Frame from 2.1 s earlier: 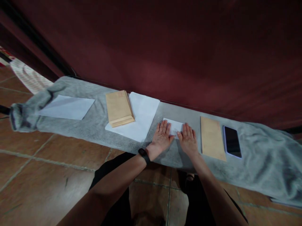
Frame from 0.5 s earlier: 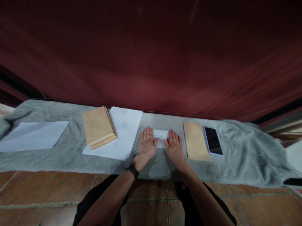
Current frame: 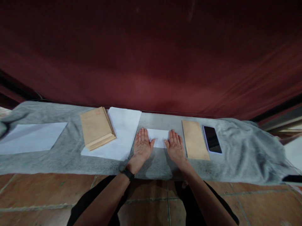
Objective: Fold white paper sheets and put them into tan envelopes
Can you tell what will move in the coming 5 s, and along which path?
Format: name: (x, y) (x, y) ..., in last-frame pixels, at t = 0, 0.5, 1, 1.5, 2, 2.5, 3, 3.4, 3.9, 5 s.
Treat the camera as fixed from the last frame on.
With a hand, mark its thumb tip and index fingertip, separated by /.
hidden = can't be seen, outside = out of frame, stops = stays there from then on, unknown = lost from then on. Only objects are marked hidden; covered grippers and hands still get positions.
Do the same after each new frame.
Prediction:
left hand: (153, 140)/(145, 131) (156, 145)/(153, 134) (157, 149)/(154, 137) (157, 151)/(147, 138) (158, 150)/(146, 137) (162, 148)/(163, 137) (161, 142)/(162, 133) (159, 141)/(158, 132) (152, 138)/(149, 130) unknown
right hand: (166, 141)/(170, 132) (164, 143)/(167, 133) (162, 148)/(165, 137) (165, 149)/(170, 138) (167, 149)/(170, 138) (163, 145)/(161, 136) (163, 142)/(163, 133) (162, 142)/(165, 132) (166, 141)/(170, 132) (166, 140)/(170, 131)

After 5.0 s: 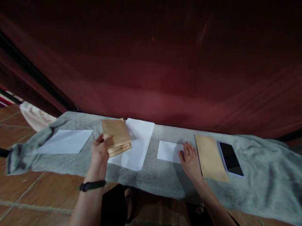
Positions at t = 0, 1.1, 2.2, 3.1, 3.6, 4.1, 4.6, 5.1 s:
tan envelope: hidden (163, 145) (168, 154) (170, 166) (176, 166) (171, 163) (159, 150) (150, 147)
right hand: (180, 153)/(183, 144) (178, 152)/(175, 149) (181, 156)/(179, 152) unknown

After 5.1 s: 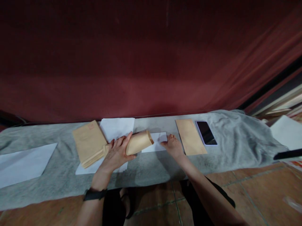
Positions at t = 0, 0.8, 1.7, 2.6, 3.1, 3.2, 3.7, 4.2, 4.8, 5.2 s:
folded white paper: (156, 142) (162, 133) (166, 139) (169, 136) (178, 135) hidden hidden hidden hidden hidden
tan envelope: (131, 144) (131, 144) (142, 145) (148, 145) (153, 135) (153, 131) (152, 133) (154, 138) stops
left hand: (133, 153)/(131, 133) (133, 154)/(130, 133) (145, 156)/(144, 133) (150, 155)/(150, 134) (148, 142)/(139, 126) (141, 137)/(127, 126) (157, 147)/(154, 144) (145, 149)/(142, 140) (149, 159)/(152, 149) (147, 158)/(152, 150)
right hand: (163, 143)/(166, 140) (171, 133)/(173, 137) (163, 138)/(163, 143) (165, 143)/(164, 142) (168, 137)/(166, 138) (169, 137)/(167, 137) (166, 144)/(164, 142) (169, 153)/(165, 145) (165, 155)/(160, 149) (165, 154)/(159, 149)

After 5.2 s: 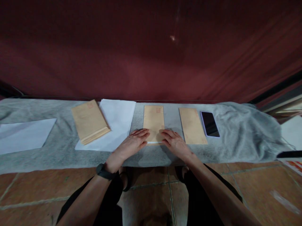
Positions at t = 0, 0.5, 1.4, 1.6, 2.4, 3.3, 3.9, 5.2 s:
left hand: (145, 142)/(151, 135) (144, 141)/(151, 136) (148, 142)/(156, 138) (152, 145)/(157, 138) (149, 137)/(150, 127) (163, 116)/(163, 109) (159, 129)/(161, 122) (155, 145)/(155, 133)
right hand: (164, 141)/(159, 135) (164, 141)/(159, 136) (162, 144)/(159, 138) (163, 141)/(159, 138) (152, 152)/(154, 137) (151, 150)/(154, 135) (151, 150)/(154, 137) (157, 121)/(159, 113)

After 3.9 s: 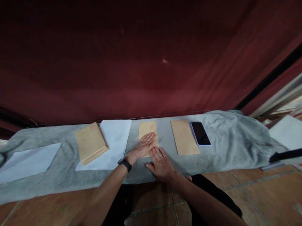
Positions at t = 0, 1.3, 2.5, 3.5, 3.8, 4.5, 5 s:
tan envelope: (148, 138) (149, 138) (152, 129) (148, 136) stops
left hand: (154, 143)/(156, 136) (150, 159)/(150, 147) (147, 140)/(147, 136) (160, 162)/(158, 148) (160, 166)/(160, 152) (158, 173)/(157, 157) (157, 176)/(157, 158)
right hand: (147, 165)/(150, 151) (152, 135)/(153, 128) (162, 138)/(156, 135) (151, 142)/(151, 135) (151, 132)/(151, 126) (151, 154)/(150, 144) (147, 151)/(146, 144)

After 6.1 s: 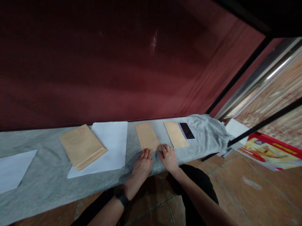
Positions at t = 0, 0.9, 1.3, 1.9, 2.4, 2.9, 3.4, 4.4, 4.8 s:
tan envelope: (147, 137) (173, 131) (177, 134) stops
white paper sheet: (110, 148) (110, 148) (110, 148) (110, 148) (109, 144) (109, 143) (110, 145) (132, 148) (148, 145)
left hand: (150, 160)/(151, 152) (151, 158)/(153, 150) (152, 160)/(154, 152) (150, 159)/(153, 153) (126, 151)/(118, 147) (121, 151)/(122, 150) (121, 150)/(122, 148) (149, 147)/(151, 148) (145, 148)/(143, 140)
right hand: (160, 153)/(159, 146) (184, 137)/(182, 136) (187, 143)/(186, 142) (187, 143)/(185, 141) (179, 138)/(176, 136) (153, 142)/(149, 143) (152, 144)/(148, 145) (147, 141)/(146, 144) (158, 138)/(155, 137)

